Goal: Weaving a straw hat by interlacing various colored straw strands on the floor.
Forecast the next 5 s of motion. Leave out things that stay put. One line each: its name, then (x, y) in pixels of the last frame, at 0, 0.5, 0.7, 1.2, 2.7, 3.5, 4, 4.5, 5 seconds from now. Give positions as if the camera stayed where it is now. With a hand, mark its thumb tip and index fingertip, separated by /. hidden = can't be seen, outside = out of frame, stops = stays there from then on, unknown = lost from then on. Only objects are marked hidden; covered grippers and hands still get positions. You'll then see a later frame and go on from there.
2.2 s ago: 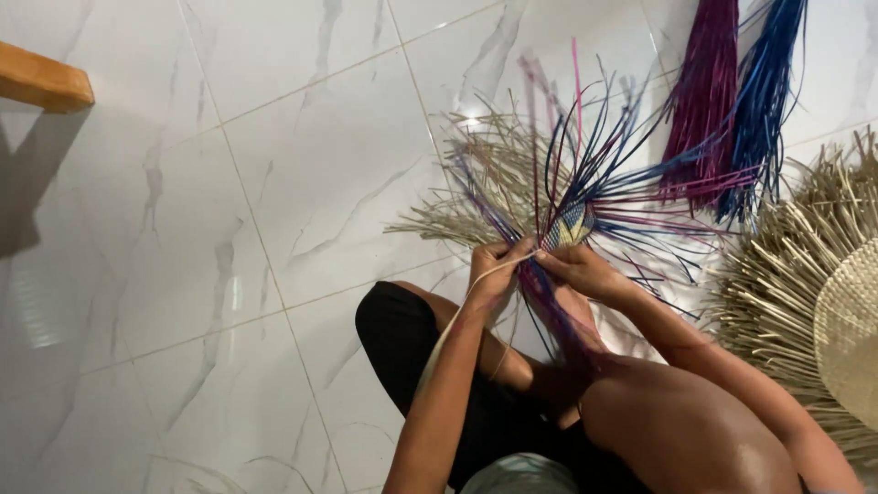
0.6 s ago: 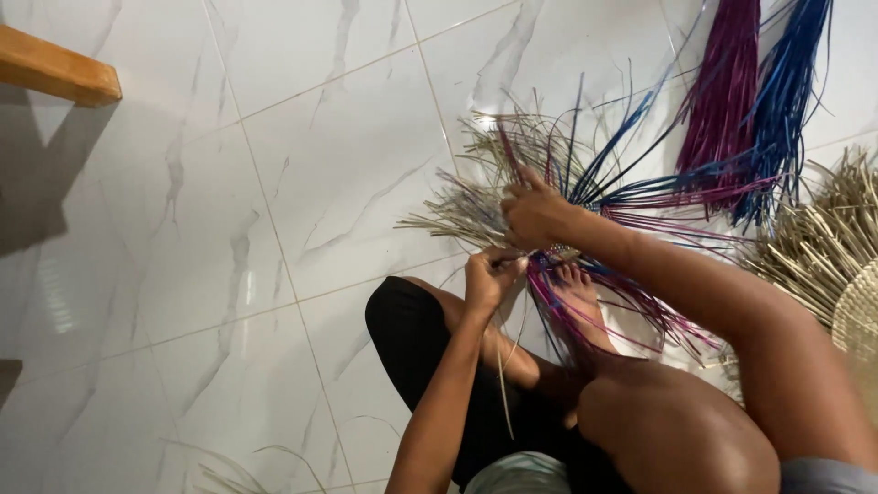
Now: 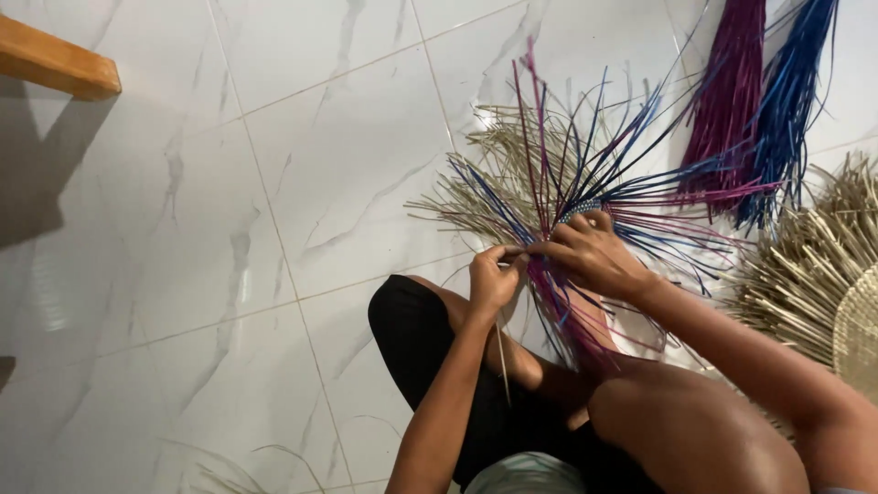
right hand: (542, 262)/(540, 251) (521, 248)/(535, 235) (521, 246)/(535, 234) (525, 246)/(541, 237) (538, 255)/(540, 251) (539, 254)/(545, 251) (540, 254)/(544, 254) (531, 232)/(537, 225) (541, 259)/(553, 262)

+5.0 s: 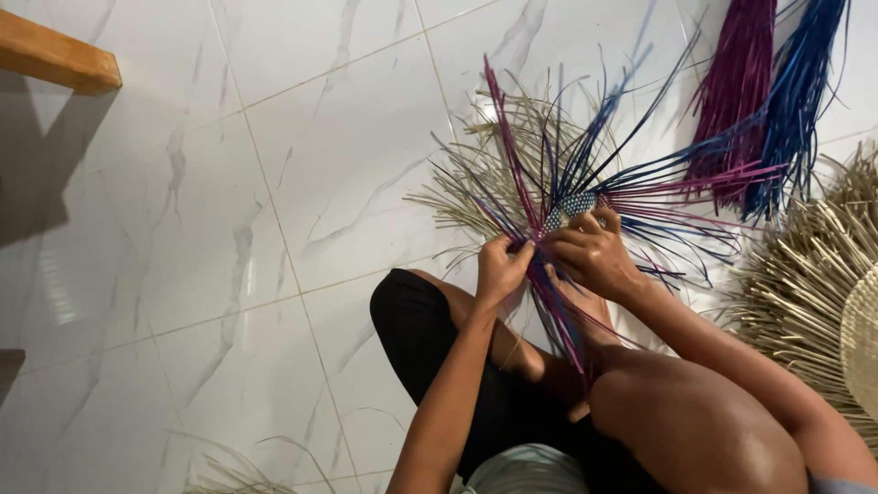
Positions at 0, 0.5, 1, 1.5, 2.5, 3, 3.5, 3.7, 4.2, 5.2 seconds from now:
left hand: (533, 245)/(531, 248) (535, 246)/(531, 249) (546, 249)/(537, 251) (537, 246)/(528, 261) (532, 256)/(523, 246) (527, 254)/(521, 244) (519, 247)/(517, 239) (519, 248)/(518, 239) stops
right hand: (545, 253)/(557, 256) (538, 233)/(544, 227) (550, 245)/(548, 238) (522, 266)/(526, 266) (551, 248)/(547, 258) (550, 247)/(546, 256) (550, 243)/(544, 231) (521, 243)/(531, 237) (531, 248)/(537, 246) (521, 228)/(537, 219)

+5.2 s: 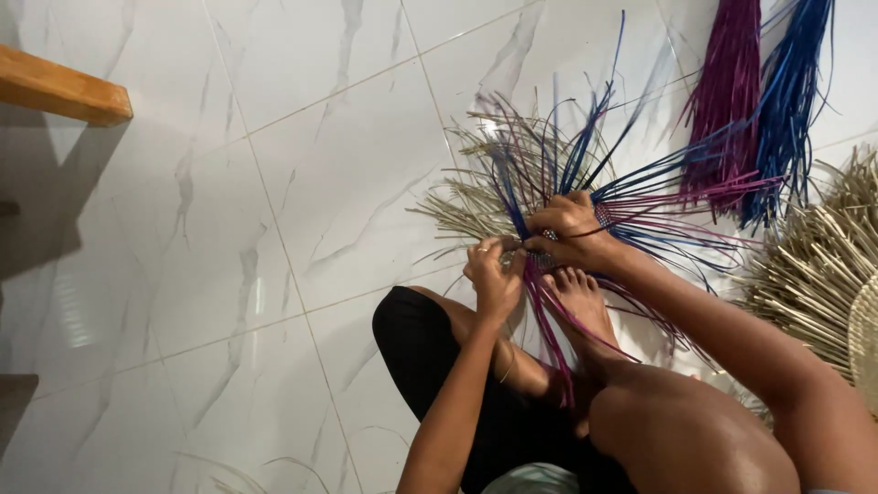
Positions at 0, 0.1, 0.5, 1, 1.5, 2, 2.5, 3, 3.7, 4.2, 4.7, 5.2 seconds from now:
partly woven multicolored straw hat: (568, 225) (567, 224) (573, 227) (572, 224) (570, 223) (571, 224) (572, 227) (573, 228) (577, 225) (587, 228) stops
left hand: (524, 253)/(520, 252) (520, 248)/(521, 252) (527, 252)/(527, 249) (528, 250)/(527, 247) (533, 252)/(529, 250) (541, 257)/(533, 259) (534, 255)/(527, 266) (541, 254)/(532, 260) (546, 257)/(530, 257) (541, 255)/(535, 266) (536, 269)/(526, 261) (533, 269)/(527, 259)
right hand: (523, 248)/(539, 238) (524, 245)/(534, 232) (535, 266)/(542, 259) (537, 258)/(544, 255) (533, 246)/(552, 242) (538, 237)/(542, 240) (549, 261)/(548, 262) (539, 246)/(546, 236) (553, 253)/(546, 248) (522, 289)/(526, 287) (552, 270)/(552, 278) (553, 267)/(552, 275)

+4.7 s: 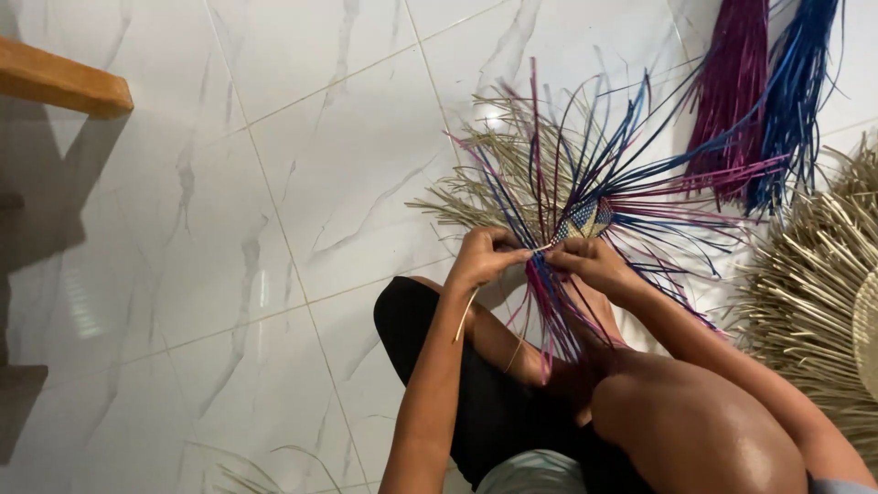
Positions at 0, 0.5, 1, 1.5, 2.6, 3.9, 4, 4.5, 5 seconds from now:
partly woven multicolored straw hat: (582, 218) (580, 217) (585, 216) (581, 212) (558, 209) (570, 207) stops
left hand: (531, 258)/(521, 250) (528, 258)/(522, 248) (536, 265)/(532, 258) (530, 257)/(526, 249) (537, 233)/(532, 236) (551, 223)/(551, 219) (552, 225)/(549, 220) (554, 228)/(550, 228) (550, 227)/(543, 235)
right hand: (548, 258)/(547, 267) (548, 255)/(547, 263) (565, 261)/(563, 269) (565, 249)/(565, 242) (533, 227)/(550, 223) (551, 237)/(551, 232) (557, 239)/(556, 237) (557, 224)/(553, 218) (558, 219)/(553, 208)

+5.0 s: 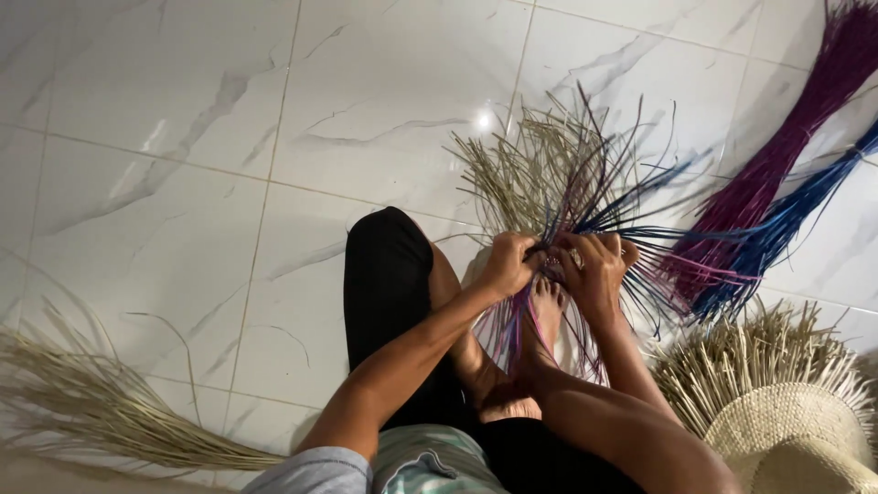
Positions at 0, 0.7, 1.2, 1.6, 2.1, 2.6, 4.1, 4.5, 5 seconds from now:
partly woven multicolored straw hat: (572, 247) (577, 245) (575, 243) (585, 242) (601, 245) (579, 240) (591, 225) (579, 220) (576, 233)
left hand: (545, 256)/(534, 258) (545, 250)/(533, 255) (550, 253)/(530, 256) (552, 247)/(528, 253) (577, 271)/(548, 269) (548, 259)/(530, 261) (534, 276)/(529, 290) (522, 256)/(508, 284) (567, 130)/(563, 149)
right hand: (556, 253)/(561, 243) (546, 261)/(552, 263) (560, 244)/(560, 236) (554, 269)/(556, 263) (548, 321)/(553, 311) (652, 300)/(641, 270) (539, 285)/(567, 279) (524, 285)/(553, 267) (531, 291)/(536, 274)

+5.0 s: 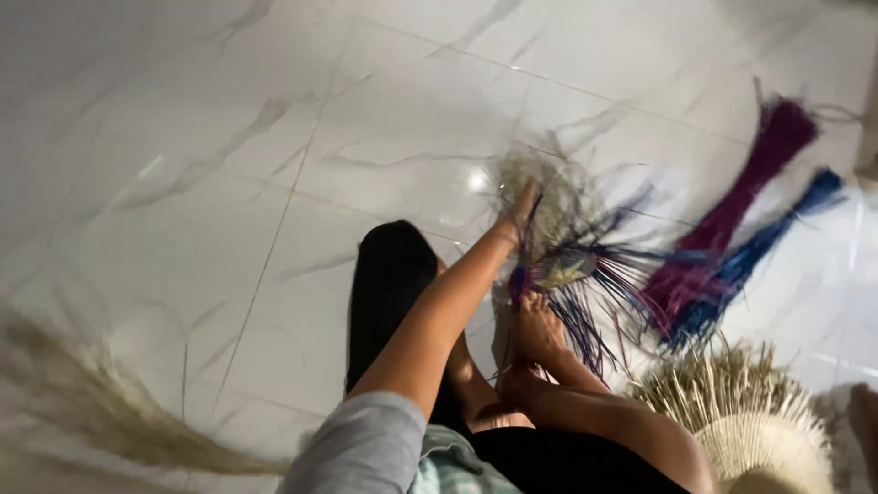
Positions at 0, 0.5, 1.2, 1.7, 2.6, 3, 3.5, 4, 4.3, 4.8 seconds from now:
partly woven multicolored straw hat: (562, 265) (559, 256) (593, 273) stops
single purple straw strand: hidden hidden hidden hidden (377, 249) (423, 249) (624, 329) (632, 337) (588, 322) (574, 307)
left hand: (549, 160)/(546, 183) (336, 269)/(292, 250) (409, 277)/(413, 267) (404, 308)/(408, 296) (381, 281)/(373, 280) (436, 252)/(431, 243) (593, 333)/(594, 330) (602, 335)/(602, 331) (570, 321)/(571, 319) (557, 313)/(556, 310)
right hand: (524, 317)/(529, 302) (505, 321)/(528, 298) (586, 343)/(601, 322) (590, 342)/(599, 316) (750, 467)/(763, 459) (642, 378)/(651, 362) (686, 337)/(684, 325) (680, 351)/(681, 346) (674, 371)/(677, 370) (665, 408)/(662, 404)

